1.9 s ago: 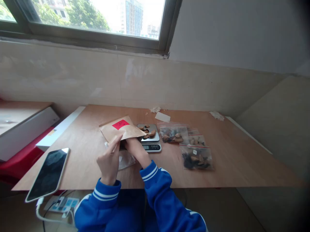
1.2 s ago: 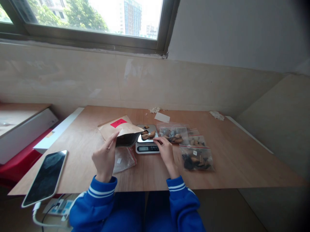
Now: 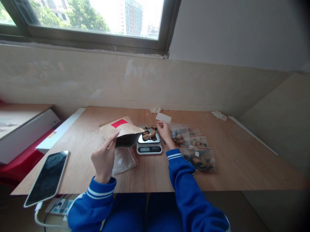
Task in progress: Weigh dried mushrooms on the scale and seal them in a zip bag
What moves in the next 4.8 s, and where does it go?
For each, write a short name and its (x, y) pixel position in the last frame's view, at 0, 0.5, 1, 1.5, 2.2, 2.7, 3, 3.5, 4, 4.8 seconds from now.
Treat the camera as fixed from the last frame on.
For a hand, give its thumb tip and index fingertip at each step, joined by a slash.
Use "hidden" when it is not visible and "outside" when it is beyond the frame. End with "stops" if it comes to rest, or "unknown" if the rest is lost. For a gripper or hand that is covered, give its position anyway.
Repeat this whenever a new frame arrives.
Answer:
left hand: (114, 140)/(114, 132) (117, 141)/(118, 134) (113, 144)/(114, 138) (115, 144)/(115, 138) (114, 143)/(115, 137) (111, 137)/(111, 131) (110, 137)/(111, 131) (113, 139)/(113, 133) (115, 146)/(116, 139) (113, 146)/(115, 139)
right hand: (157, 124)/(157, 123) (139, 147)/(128, 146) (115, 138)/(111, 132) (118, 145)/(115, 133) (124, 149)/(118, 144) (145, 139)/(142, 136) (142, 139)/(137, 139) (125, 147)/(116, 144) unknown

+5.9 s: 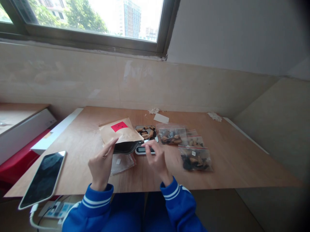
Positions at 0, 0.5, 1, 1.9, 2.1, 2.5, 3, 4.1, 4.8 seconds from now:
brown paper pouch with red label: (120, 133) (120, 134) (120, 135) (119, 133) (119, 132) (118, 131) (118, 132) (113, 117) (109, 114)
left hand: (113, 146)/(114, 138) (112, 151)/(113, 143) (113, 150)/(113, 143) (111, 146)/(112, 140) (111, 144)/(112, 138) (110, 143)/(110, 137) (111, 143)/(112, 137) (99, 102)/(98, 104) (123, 138)/(120, 139)

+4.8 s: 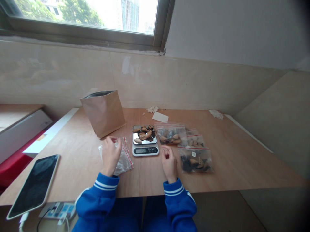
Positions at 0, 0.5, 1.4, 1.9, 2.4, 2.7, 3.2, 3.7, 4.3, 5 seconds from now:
clear zip bag with red seal: (120, 157) (116, 156) (129, 146) (123, 145) (125, 139) (126, 140) (124, 140) (124, 141) (122, 142) (121, 141)
dried mushroom pieces: (144, 134) (144, 134) (144, 134) (144, 134) (144, 134) (143, 134) (142, 134) (130, 131) (140, 134) (142, 132)
left hand: (119, 139)/(116, 140) (124, 151)/(123, 152) (110, 146)/(114, 154) (118, 130)/(117, 138) (118, 134)/(119, 142) (121, 135)/(120, 143) (119, 135)/(120, 143) (120, 135)/(120, 143) (117, 135)/(119, 143) (115, 134)/(117, 142)
right hand: (164, 151)/(162, 148) (164, 150)/(162, 148) (146, 144)/(144, 149) (148, 141)/(146, 132) (149, 139)/(147, 134) (150, 139)/(146, 134) (150, 138)/(147, 134) (130, 128)/(131, 126) (138, 135)/(139, 131) (140, 137)/(138, 133)

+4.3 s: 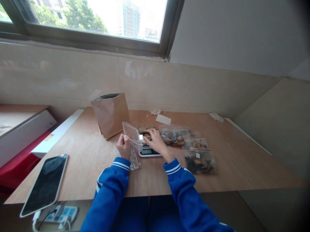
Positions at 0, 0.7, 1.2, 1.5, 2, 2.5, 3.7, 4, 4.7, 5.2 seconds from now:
dried mushroom pieces: (147, 135) (148, 134) (147, 131) (132, 129) (148, 130) (148, 130) (145, 132) (135, 137) (137, 148) (138, 149)
left hand: (125, 135)/(126, 144) (123, 135)/(125, 142) (124, 135)/(126, 142) (126, 135)/(127, 143) (124, 135)/(126, 142) (124, 136)/(126, 143) (125, 137)/(127, 144) (128, 138)/(128, 145) (132, 141)/(131, 147) (130, 140)/(130, 147)
right hand: (145, 136)/(145, 132) (146, 138)/(144, 134) (147, 130)/(144, 128) (132, 127)/(130, 122) (153, 141)/(148, 140) (146, 143)/(144, 142) (146, 129)/(144, 130) (134, 135)/(133, 138) (134, 132)/(133, 134) (156, 133)/(152, 130)

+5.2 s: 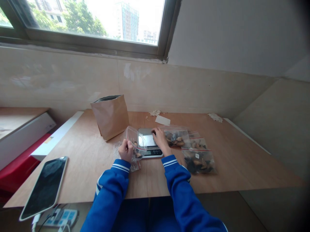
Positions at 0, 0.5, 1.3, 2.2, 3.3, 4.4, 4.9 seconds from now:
clear zip bag with red seal: (136, 144) (135, 143) (149, 155) (150, 158) (150, 158) (151, 161) (150, 161)
dried mushroom pieces: (137, 151) (136, 149) (149, 158) (150, 161) (150, 162) stops
left hand: (129, 142)/(129, 148) (125, 140)/(127, 147) (136, 144)/(137, 141) (138, 148)/(136, 143) (138, 149)/(137, 150) (143, 152)/(142, 150) (142, 152)/(142, 151)
right hand: (155, 134)/(151, 132) (137, 125)/(134, 126) (165, 144)/(156, 148) (168, 148)/(163, 148) (169, 148)/(165, 150) (164, 149)/(161, 152) (161, 150)/(159, 151)

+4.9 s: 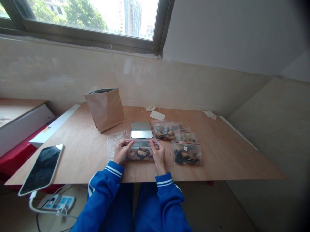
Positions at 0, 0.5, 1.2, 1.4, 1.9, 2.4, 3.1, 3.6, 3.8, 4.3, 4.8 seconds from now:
clear zip bag with red seal: (140, 151) (141, 151) (140, 152) (140, 152) (140, 151) (138, 153) (139, 151) (140, 150) (142, 149) (168, 141) (167, 141)
dried mushroom pieces: (140, 153) (141, 154) (140, 155) (140, 155) (140, 154) (138, 156) (139, 154) (141, 154) (143, 154) (168, 145) (165, 144)
left hand: (134, 142)/(133, 142) (136, 143)/(135, 142) (138, 144)/(137, 144) (138, 144)/(138, 144) (137, 144)/(136, 144) (137, 145)/(137, 146) (127, 139)/(132, 144) (124, 138)/(132, 138) (122, 138)/(131, 136) (125, 139)/(129, 138) (114, 125)/(113, 119)
right hand: (151, 141)/(150, 142) (148, 142)/(147, 143) (146, 144)/(145, 144) (144, 144)/(143, 145) (146, 141)/(146, 134) (141, 143)/(138, 147) (148, 141)/(145, 146) (154, 138)/(153, 143) (160, 134)/(156, 140) (180, 127)/(181, 128) (170, 141)/(170, 134)

